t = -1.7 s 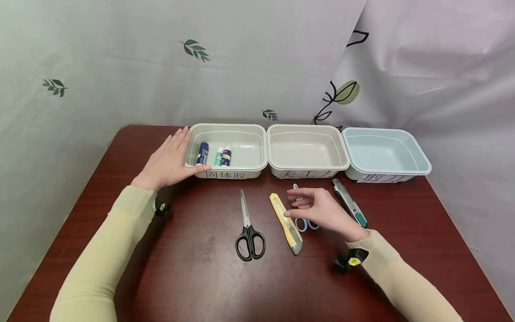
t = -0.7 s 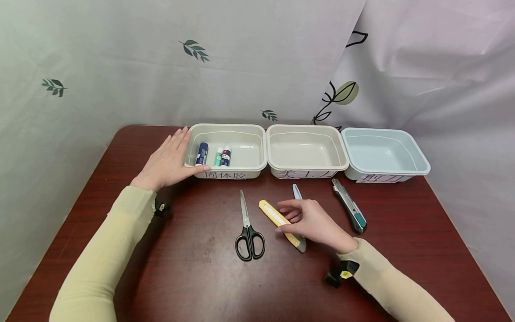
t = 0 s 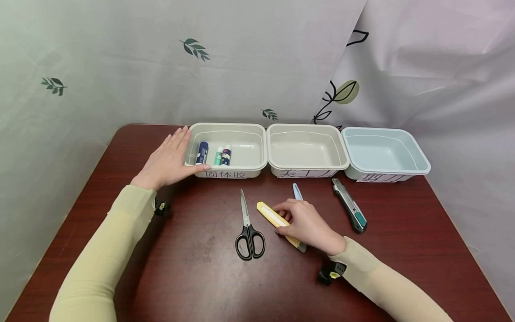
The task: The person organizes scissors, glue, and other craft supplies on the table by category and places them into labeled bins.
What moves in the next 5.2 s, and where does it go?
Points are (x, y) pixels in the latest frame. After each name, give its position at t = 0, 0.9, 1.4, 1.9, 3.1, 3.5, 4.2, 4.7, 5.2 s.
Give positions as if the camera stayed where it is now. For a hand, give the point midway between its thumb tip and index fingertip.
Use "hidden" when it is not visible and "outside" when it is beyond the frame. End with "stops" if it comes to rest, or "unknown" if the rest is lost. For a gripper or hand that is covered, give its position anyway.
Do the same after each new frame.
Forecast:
yellow utility knife: (282, 225) (282, 219) (285, 198) (294, 174) (314, 128) (317, 129) (315, 147) (301, 157) (301, 157)
right hand: (270, 223) (273, 216) (279, 196) (289, 170) (311, 123) (314, 126) (311, 143) (308, 141) (312, 131)

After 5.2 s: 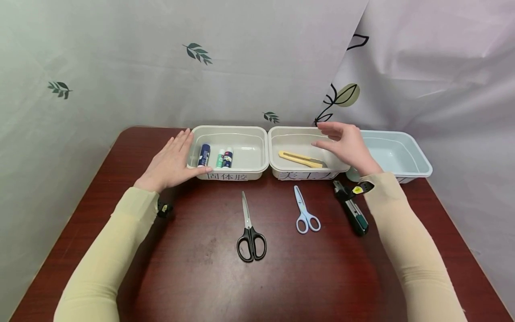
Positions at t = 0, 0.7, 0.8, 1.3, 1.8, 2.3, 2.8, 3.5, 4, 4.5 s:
right hand: (313, 134) (322, 129) (323, 131) (324, 143) (324, 155) (327, 166) (332, 177) (338, 188) (342, 194) (346, 201)

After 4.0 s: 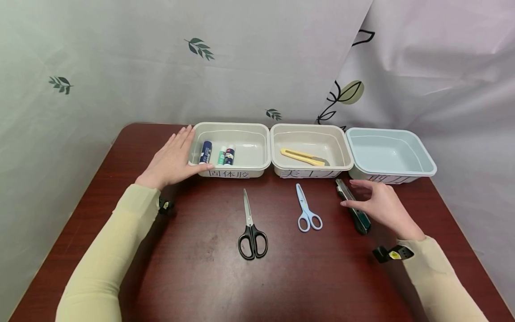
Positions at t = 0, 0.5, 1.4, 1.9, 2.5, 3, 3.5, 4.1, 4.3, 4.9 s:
green and black utility knife: (353, 206) (353, 206) (353, 205) (353, 205) (353, 204) (349, 199) (348, 191) (344, 168) (345, 155) (345, 127)
right hand: (345, 193) (348, 200) (348, 202) (349, 201) (349, 201) (346, 196) (343, 188) (342, 165) (343, 152) (342, 119)

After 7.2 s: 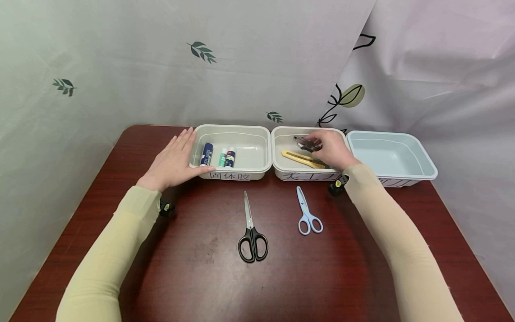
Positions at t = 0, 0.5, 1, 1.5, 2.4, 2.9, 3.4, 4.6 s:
right hand: (308, 146) (306, 147) (308, 136) (312, 131) (318, 138) (316, 150) (313, 165) (305, 198)

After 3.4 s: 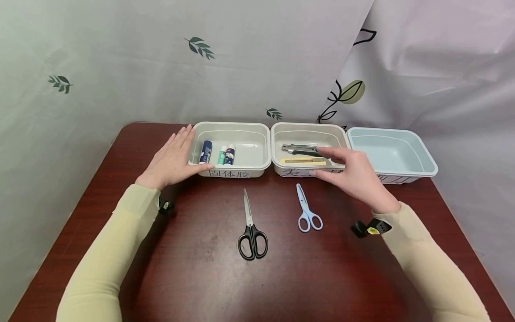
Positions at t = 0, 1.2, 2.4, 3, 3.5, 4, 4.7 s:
light blue scissors: (306, 210) (306, 210) (304, 210) (311, 206) (311, 204) (311, 203) (315, 201)
right hand: (313, 163) (305, 195) (296, 215) (311, 210) (318, 206) (319, 204) (323, 205)

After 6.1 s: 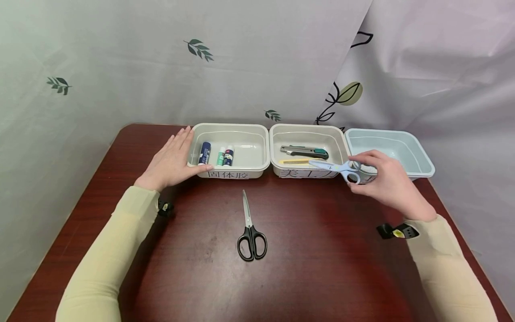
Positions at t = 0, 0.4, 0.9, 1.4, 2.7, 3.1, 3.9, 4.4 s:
light blue scissors: (339, 169) (357, 157) (383, 147) (385, 151) (382, 162) stops
right hand: (349, 173) (369, 162) (394, 153) (393, 154) (396, 131) (386, 125) (327, 148) (290, 175)

